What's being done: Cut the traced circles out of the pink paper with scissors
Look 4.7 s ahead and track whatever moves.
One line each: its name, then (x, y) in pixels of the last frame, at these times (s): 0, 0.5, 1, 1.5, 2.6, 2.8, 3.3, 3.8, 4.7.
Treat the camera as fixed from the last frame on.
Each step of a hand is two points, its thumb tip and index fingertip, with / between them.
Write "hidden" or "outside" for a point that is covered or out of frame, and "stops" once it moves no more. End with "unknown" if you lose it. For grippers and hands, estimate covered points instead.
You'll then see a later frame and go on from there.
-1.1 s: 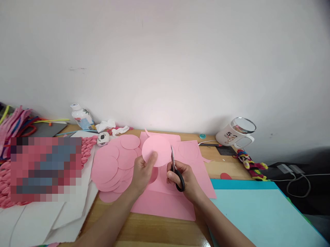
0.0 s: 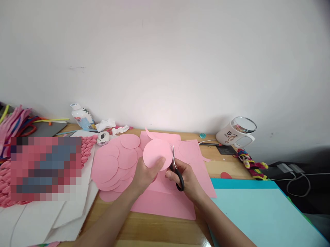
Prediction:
black-handled scissors: (175, 169) (175, 169) (175, 169) (177, 167) (179, 163) (182, 163) (177, 165) (174, 167) (175, 167)
pink paper circle: (158, 155) (157, 154) (157, 151) (157, 150) (156, 147) (162, 152) (159, 153) (157, 154) (156, 154)
left hand: (164, 159)/(162, 159) (162, 158)/(161, 159) (161, 155)/(161, 156) (162, 156)/(155, 168) (159, 153)/(158, 154) (167, 160)/(166, 166) (167, 158)/(167, 164) (164, 156)/(165, 163) (164, 156)/(162, 169)
right hand: (165, 173)/(172, 174) (165, 172)/(170, 174) (165, 172)/(171, 177) (168, 169)/(173, 175) (167, 165)/(171, 160) (170, 163)/(176, 164) (167, 166)/(170, 168) (166, 172)/(168, 169) (168, 168)/(169, 168)

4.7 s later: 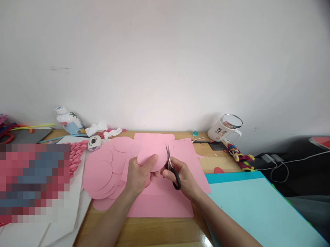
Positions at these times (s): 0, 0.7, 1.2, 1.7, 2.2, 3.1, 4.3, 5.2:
left hand: (160, 157)/(158, 170) (159, 163)/(154, 160) (158, 163)/(154, 160) (157, 162)/(153, 160) (158, 161)/(154, 159) (158, 159)/(154, 159) (154, 156)/(148, 162) (157, 155)/(154, 158)
right hand: (164, 170)/(165, 169) (162, 175)/(166, 174) (161, 175)/(165, 173) (161, 175)/(166, 174) (161, 175)/(166, 175) (162, 174)/(168, 176) (162, 173)/(167, 178) (164, 168)/(168, 166)

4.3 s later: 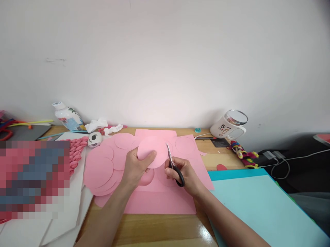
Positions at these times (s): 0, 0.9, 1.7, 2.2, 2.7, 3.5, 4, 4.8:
black-handled scissors: (172, 165) (178, 162) (173, 166) (173, 165) (174, 165) (184, 156) stops
pink paper circle: (152, 153) (154, 152) (156, 152) (156, 152) (155, 151) (107, 151) stops
left hand: (156, 153)/(150, 159) (159, 152)/(156, 155) (163, 154)/(162, 159) (162, 155)/(161, 161) (162, 154)/(161, 161) (136, 143)/(136, 142) (131, 147)/(126, 142) (125, 139)/(125, 137)
right hand: (164, 170)/(169, 175) (166, 166)/(170, 162) (164, 170)/(169, 170) (164, 171)/(169, 171) (165, 168)/(170, 173) (178, 152)/(179, 159) stops

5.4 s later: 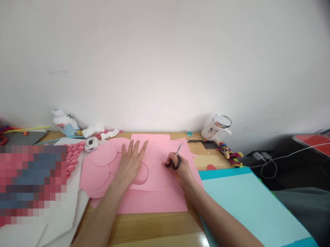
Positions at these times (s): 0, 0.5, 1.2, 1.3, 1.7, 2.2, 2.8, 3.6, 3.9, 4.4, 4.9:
black-handled scissors: (176, 157) (176, 157) (165, 164) (163, 164) (162, 168) (163, 167) (161, 167) (165, 166) (165, 165) (168, 164) (168, 163)
pink sheet with traced circles: (157, 165) (156, 164) (156, 142) (155, 142) (152, 144) (151, 141) (154, 142) (155, 145) stops
left hand: (136, 158)/(148, 142) (136, 143)/(132, 144) (146, 144)/(145, 141) (147, 145)/(146, 141) (150, 151)/(149, 142) (146, 146)/(146, 143) (153, 152)/(153, 150) (158, 157)/(156, 153) (159, 158)/(157, 159) (162, 160)/(159, 168) (162, 159)/(160, 167)
right hand: (169, 153)/(171, 159) (168, 154)/(170, 158) (156, 165)/(158, 162) (154, 169)/(157, 165) (156, 177)/(157, 173) (161, 177)/(158, 172) (157, 174)/(154, 170) (157, 173)/(162, 165) (157, 168)/(161, 166) (158, 169)/(169, 168) (159, 167)/(167, 168)

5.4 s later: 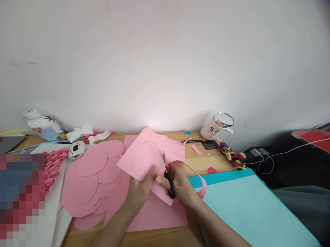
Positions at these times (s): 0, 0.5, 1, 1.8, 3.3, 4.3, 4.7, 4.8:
black-handled scissors: (167, 174) (166, 174) (166, 174) (166, 175) (165, 173) (161, 185) (206, 169) (215, 189)
pink sheet with traced circles: (153, 154) (153, 154) (153, 155) (153, 155) (156, 155) (153, 152) (152, 163) (154, 177)
left hand: (157, 168)/(156, 159) (156, 169)/(156, 162) (156, 168)/(156, 162) (155, 167)/(153, 157) (153, 167)/(158, 160) (138, 152)/(137, 147) (135, 158)/(136, 156) (133, 162)/(137, 160)
right hand: (155, 182)/(170, 176) (154, 181)/(169, 178) (155, 180)/(169, 179) (154, 181)/(169, 180) (154, 183)/(163, 185) (156, 198)/(156, 189) (226, 188)/(184, 184) (212, 193)/(178, 186)

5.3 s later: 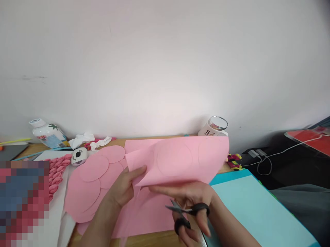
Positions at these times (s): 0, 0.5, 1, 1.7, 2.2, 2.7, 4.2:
black-handled scissors: (185, 213) (171, 180) (161, 181) (162, 181) (165, 174) stops
pink sheet with traced circles: (168, 162) (156, 159) (156, 155) (158, 154) (162, 149) (163, 148) (161, 150)
left hand: (145, 169)/(147, 172) (138, 160)/(141, 155) (139, 159)/(143, 157) (143, 159)/(148, 158) (150, 162)/(149, 157) (151, 163)/(149, 157) (147, 165)/(146, 153)
right hand: (189, 216)/(152, 185) (179, 182)/(151, 174) (162, 188)/(155, 190) (161, 188)/(158, 193) (157, 178)/(159, 182) (158, 178)/(159, 181) (157, 181)/(162, 185)

